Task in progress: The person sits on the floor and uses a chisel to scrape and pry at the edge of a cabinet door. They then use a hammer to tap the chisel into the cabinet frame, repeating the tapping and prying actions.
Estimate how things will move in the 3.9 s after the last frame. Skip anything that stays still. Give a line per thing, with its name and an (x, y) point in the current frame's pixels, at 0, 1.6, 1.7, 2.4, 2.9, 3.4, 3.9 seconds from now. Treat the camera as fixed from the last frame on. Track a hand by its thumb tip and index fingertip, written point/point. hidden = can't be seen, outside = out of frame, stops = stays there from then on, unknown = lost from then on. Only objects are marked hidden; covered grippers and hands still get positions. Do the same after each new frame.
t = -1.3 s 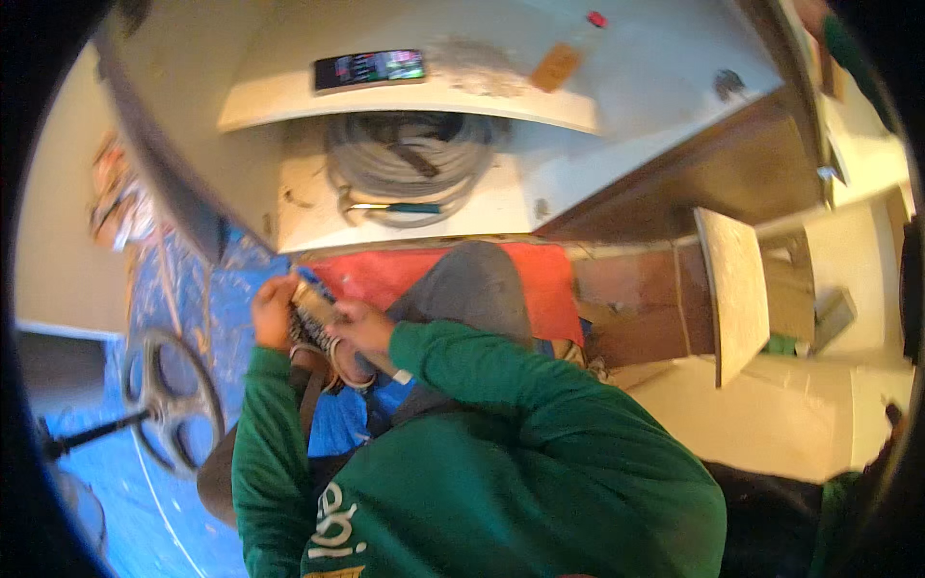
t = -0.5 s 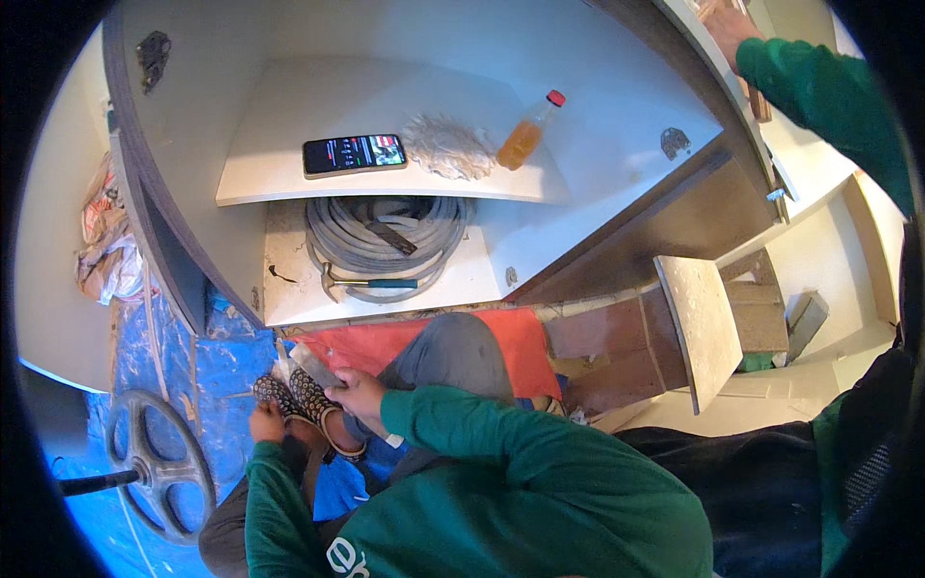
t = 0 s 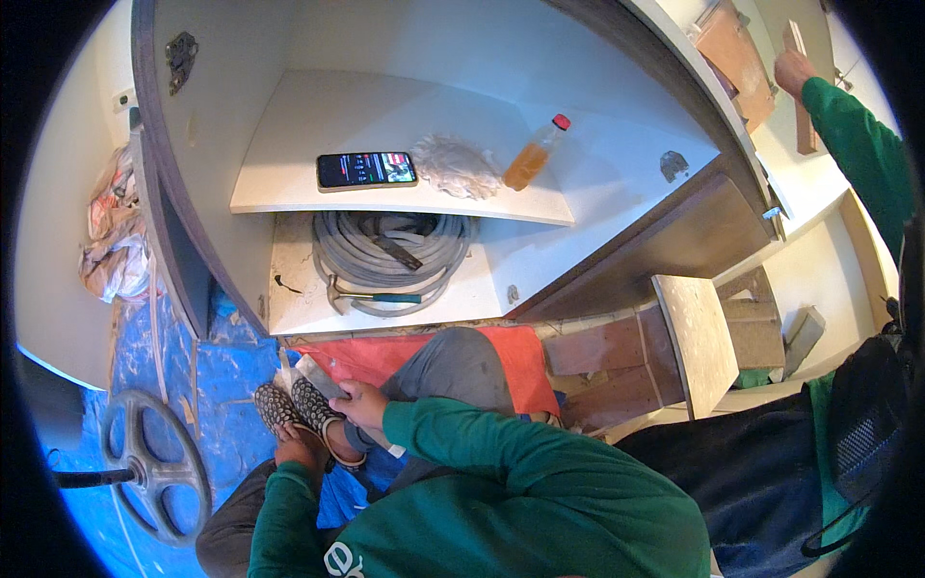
wooden-handled chisel: (345, 405) (448, 357) (449, 356) (448, 346) (451, 344) (457, 351) (467, 354)
left hand: (315, 448)/(283, 423) (306, 450)/(293, 429) (306, 450)/(293, 429) (298, 435)/(281, 427) (283, 425)/(274, 421) (284, 428)/(280, 420) (292, 435)/(287, 424)
right hand: (328, 401)/(336, 401) (428, 358)/(431, 351) (428, 357)/(432, 351) (429, 349)/(434, 342) (431, 346)/(435, 339) (434, 347)/(433, 332) (449, 349)/(453, 342)

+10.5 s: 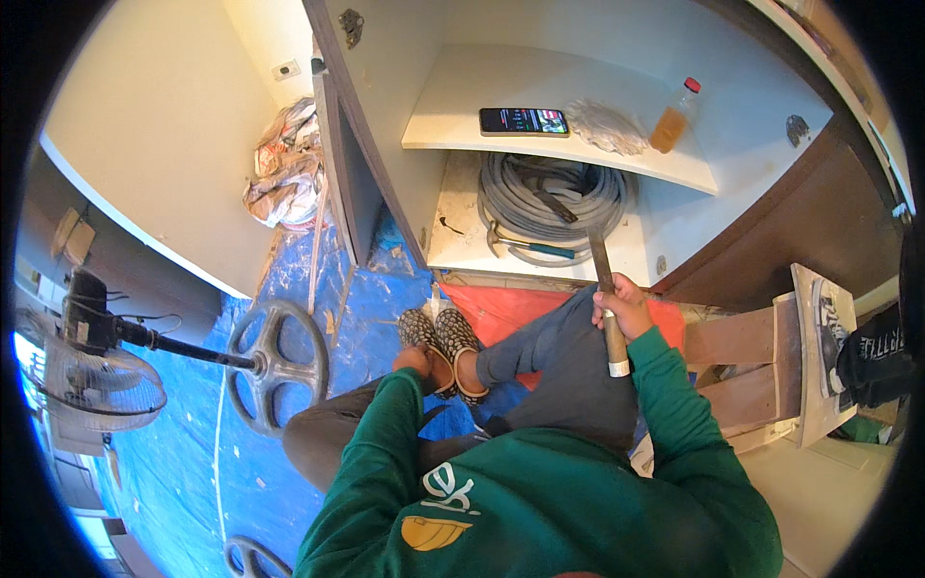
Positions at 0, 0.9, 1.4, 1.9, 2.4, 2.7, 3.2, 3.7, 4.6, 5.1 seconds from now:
left hand: (427, 353)/(422, 350) (426, 363)/(425, 351) (425, 357)/(423, 348) (429, 364)/(421, 355) (428, 366)/(420, 353) (427, 363)/(421, 355) (426, 363)/(417, 354) (427, 364)/(419, 354) (422, 356)/(414, 354) (417, 313)/(411, 308)

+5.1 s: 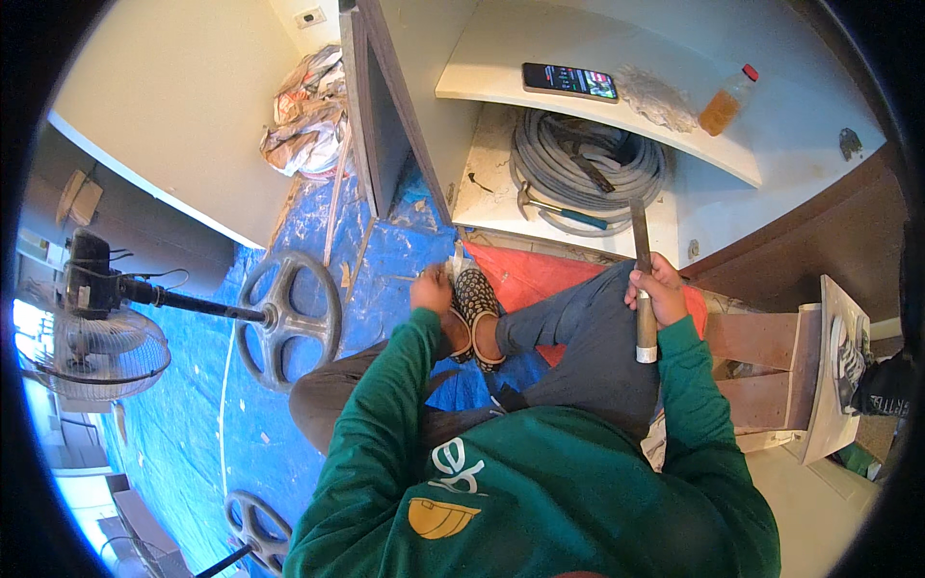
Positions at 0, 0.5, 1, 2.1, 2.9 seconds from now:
left hand: (444, 272)/(438, 265) (435, 155)/(416, 159) (438, 164)/(415, 161) (424, 171)/(433, 143) (416, 161)/(425, 136)

